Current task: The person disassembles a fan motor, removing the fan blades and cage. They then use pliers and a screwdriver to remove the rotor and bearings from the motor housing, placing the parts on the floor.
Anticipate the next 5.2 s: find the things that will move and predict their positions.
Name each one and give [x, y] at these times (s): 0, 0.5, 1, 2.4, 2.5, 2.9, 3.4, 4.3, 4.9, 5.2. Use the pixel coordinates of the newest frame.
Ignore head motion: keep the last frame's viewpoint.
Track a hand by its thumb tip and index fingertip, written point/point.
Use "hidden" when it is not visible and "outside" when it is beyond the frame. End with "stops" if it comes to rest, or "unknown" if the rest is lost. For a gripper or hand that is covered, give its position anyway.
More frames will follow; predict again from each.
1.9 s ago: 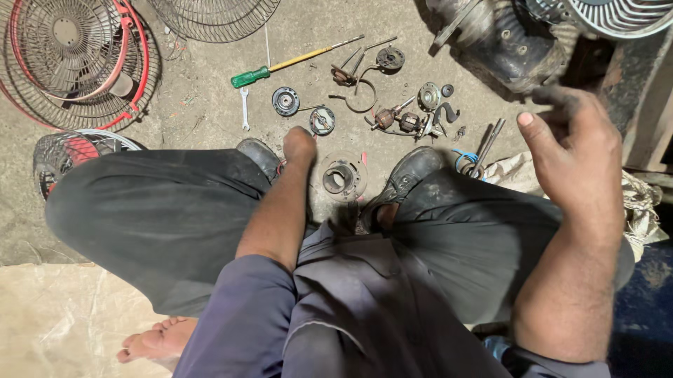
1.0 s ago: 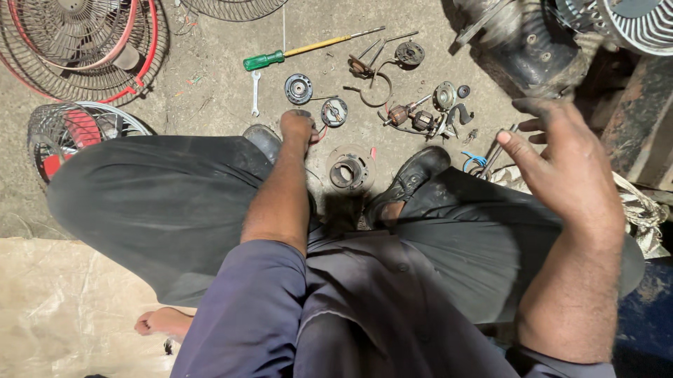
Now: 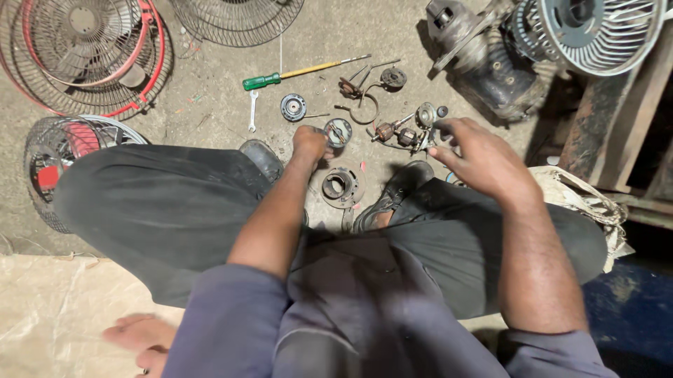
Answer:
round motor end cap with red and black wires: [338, 132] [364, 179] [439, 169] [416, 212] [408, 221] [401, 235] [390, 235] [396, 248] [391, 249] [384, 246]
black flanged motor housing: [340, 186] [340, 186] [340, 186] [352, 196] [355, 208] [355, 221] [354, 221] [346, 225] stops
left hand: [325, 135]/[329, 138] [347, 173]/[350, 170] [314, 120]/[313, 113] [343, 178]/[358, 190] [348, 189]/[359, 198] [351, 204]/[355, 202] [350, 200]/[348, 208] [351, 219]/[353, 207] [351, 224]/[351, 205] [347, 221]/[346, 204]
right hand: [432, 152]/[440, 125] [375, 174]/[373, 160] [455, 171]/[452, 156] [419, 225]/[417, 172] [412, 235]/[408, 181] [417, 246]/[399, 193] [394, 246]/[383, 194] [374, 259]/[379, 209] [372, 260]/[382, 214] [365, 261]/[376, 211]

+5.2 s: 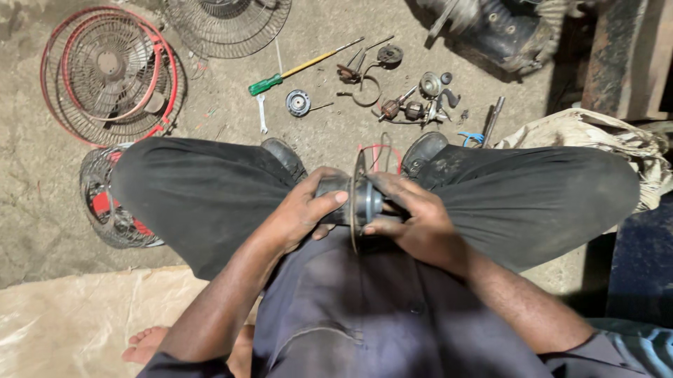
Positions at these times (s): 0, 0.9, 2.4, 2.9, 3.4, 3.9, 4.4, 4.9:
round motor end cap with red and black wires: [372, 202] [371, 206] [405, 164] [415, 163] [417, 158] [395, 161] [361, 142] [354, 158]
black flanged motor housing: [347, 201] [346, 206] [200, 146] [224, 145] [241, 129] [173, 119] [199, 108] [213, 105]
left hand: [346, 194]/[348, 182] [349, 199]/[344, 186] [148, 124]/[182, 89] [180, 117]/[213, 94] [205, 123]/[216, 92] [151, 129]/[130, 96] [174, 114]/[167, 85] [194, 112]/[182, 86]
right hand: [369, 230]/[371, 179] [369, 232]/[365, 181] [438, 158]/[405, 149] [447, 154]/[414, 149] [450, 149]/[417, 145] [421, 152]/[399, 149] [366, 127]/[358, 130] [354, 151]/[354, 148]

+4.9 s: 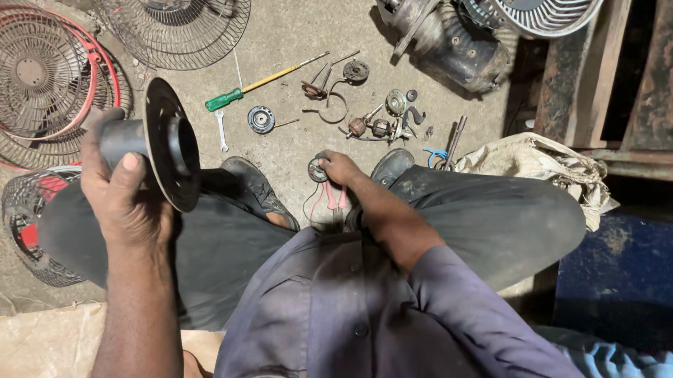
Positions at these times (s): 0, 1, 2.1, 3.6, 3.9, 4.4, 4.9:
black flanged motor housing: [158, 144] [179, 138] [194, 129] [237, 161] [237, 167] [238, 181] [240, 205]
dark motor rotor with steel shaft: [381, 128] [381, 128] [381, 128] [386, 164] [373, 169] [355, 173] [346, 211]
brass-colored brush end plate with grey cable: [399, 129] [399, 129] [403, 127] [396, 190] [389, 189] [378, 190] [369, 219]
left hand: [133, 160]/[117, 118] [153, 143]/[141, 105] [197, 141]/[154, 102] [274, 157]/[267, 144] [274, 151]/[272, 142] [273, 150]/[269, 141] [356, 254]/[355, 197]
right hand: [318, 161]/[318, 156] [343, 148]/[337, 148] [397, 144]/[411, 115] [401, 214]/[392, 146] [381, 212]/[387, 147] [371, 212]/[379, 153] [362, 237]/[367, 183]

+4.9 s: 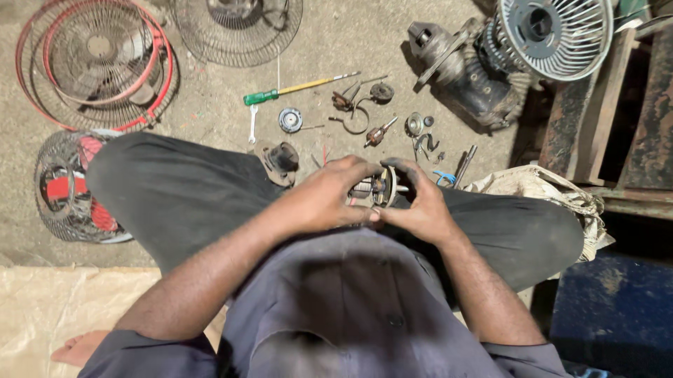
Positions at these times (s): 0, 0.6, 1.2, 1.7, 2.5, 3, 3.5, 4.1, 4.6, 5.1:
dark motor rotor with steel shaft: [361, 190] [375, 249] [365, 244] [364, 246] [372, 247] [376, 250] [363, 244] [339, 180] [331, 139] [308, 108]
brass-colored brush end plate with grey cable: [388, 186] [404, 247] [401, 245] [401, 245] [400, 250] [404, 255] [417, 247] [419, 211] [416, 162] [400, 144]
left hand: [371, 218]/[376, 169] [379, 268]/[372, 240] [381, 253]/[383, 249] [372, 263]/[374, 251] [378, 258]/[373, 250] [378, 260]/[384, 257] [359, 255]/[363, 247] [357, 144]/[364, 156] [334, 105]/[350, 114] [303, 69]/[322, 71]
right hand: [374, 212]/[385, 163] [395, 270]/[390, 224] [389, 272]/[388, 223] [388, 269]/[389, 222] [389, 271]/[392, 224] [390, 269]/[396, 230] [406, 264]/[411, 223] [422, 224]/[417, 181] [418, 174]/[419, 149] [406, 155]/[409, 133]

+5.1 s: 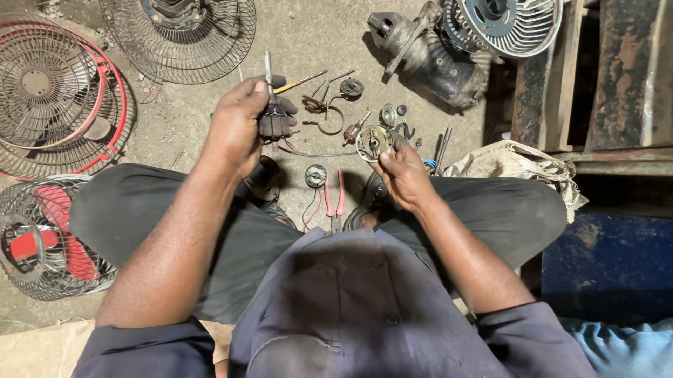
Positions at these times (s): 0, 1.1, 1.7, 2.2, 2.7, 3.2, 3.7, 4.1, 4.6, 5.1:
dark motor rotor with steel shaft: [273, 122] [294, 123] [308, 160] [314, 154] [300, 148] [175, 56] [57, 126] [104, 154] [134, 73] [243, 71]
brass-colored brush end plate with grey cable: [373, 143] [353, 154] [355, 157] stops
left hand: [262, 84]/[282, 82] [293, 105]/[309, 94] [325, 131]/[327, 132] [318, 119]/[340, 135] [302, 113]/[324, 119] [165, 24]/[172, 29] [45, 101]/[49, 108] [96, 141]/[75, 140] [139, 101]/[137, 80] [235, 78]/[236, 70]
right hand: [382, 153]/[381, 130] [362, 149]/[364, 144] [337, 155]/[334, 138] [359, 137]/[354, 129] [372, 132]/[369, 118] [383, 122]/[376, 119] [386, 133]/[383, 126] [385, 128]/[385, 122] [396, 126]/[393, 121] [403, 129]/[400, 125]

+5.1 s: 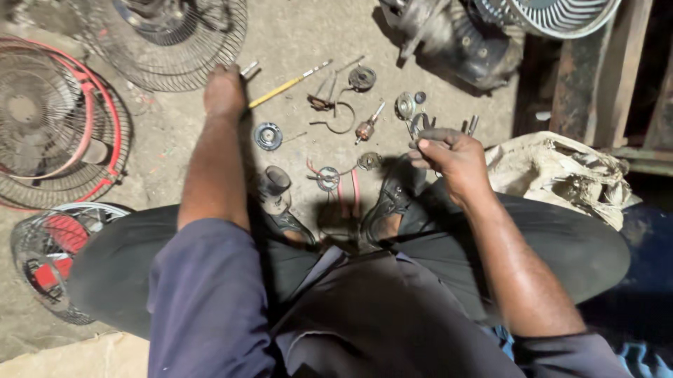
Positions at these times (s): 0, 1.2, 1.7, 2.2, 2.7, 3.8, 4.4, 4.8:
dark motor rotor with steel shaft: [244, 75] [278, 102] stops
curled dark strip of emery paper: [423, 121] [423, 121] [423, 121] [423, 121] [423, 121] hidden [628, 138] [574, 167]
left hand: [237, 81]/[237, 70] [316, 72]/[311, 77] [455, 347]/[446, 318] outside [181, 210]/[209, 222] [295, 145]/[280, 130] [339, 140]/[332, 134] [340, 124]/[332, 118]
right hand: [424, 143]/[420, 136] [394, 120]/[391, 116] [411, 108]/[412, 91] outside [472, 182]/[480, 165] [439, 150]/[438, 142] [614, 111]/[624, 102] [580, 148]/[600, 140]

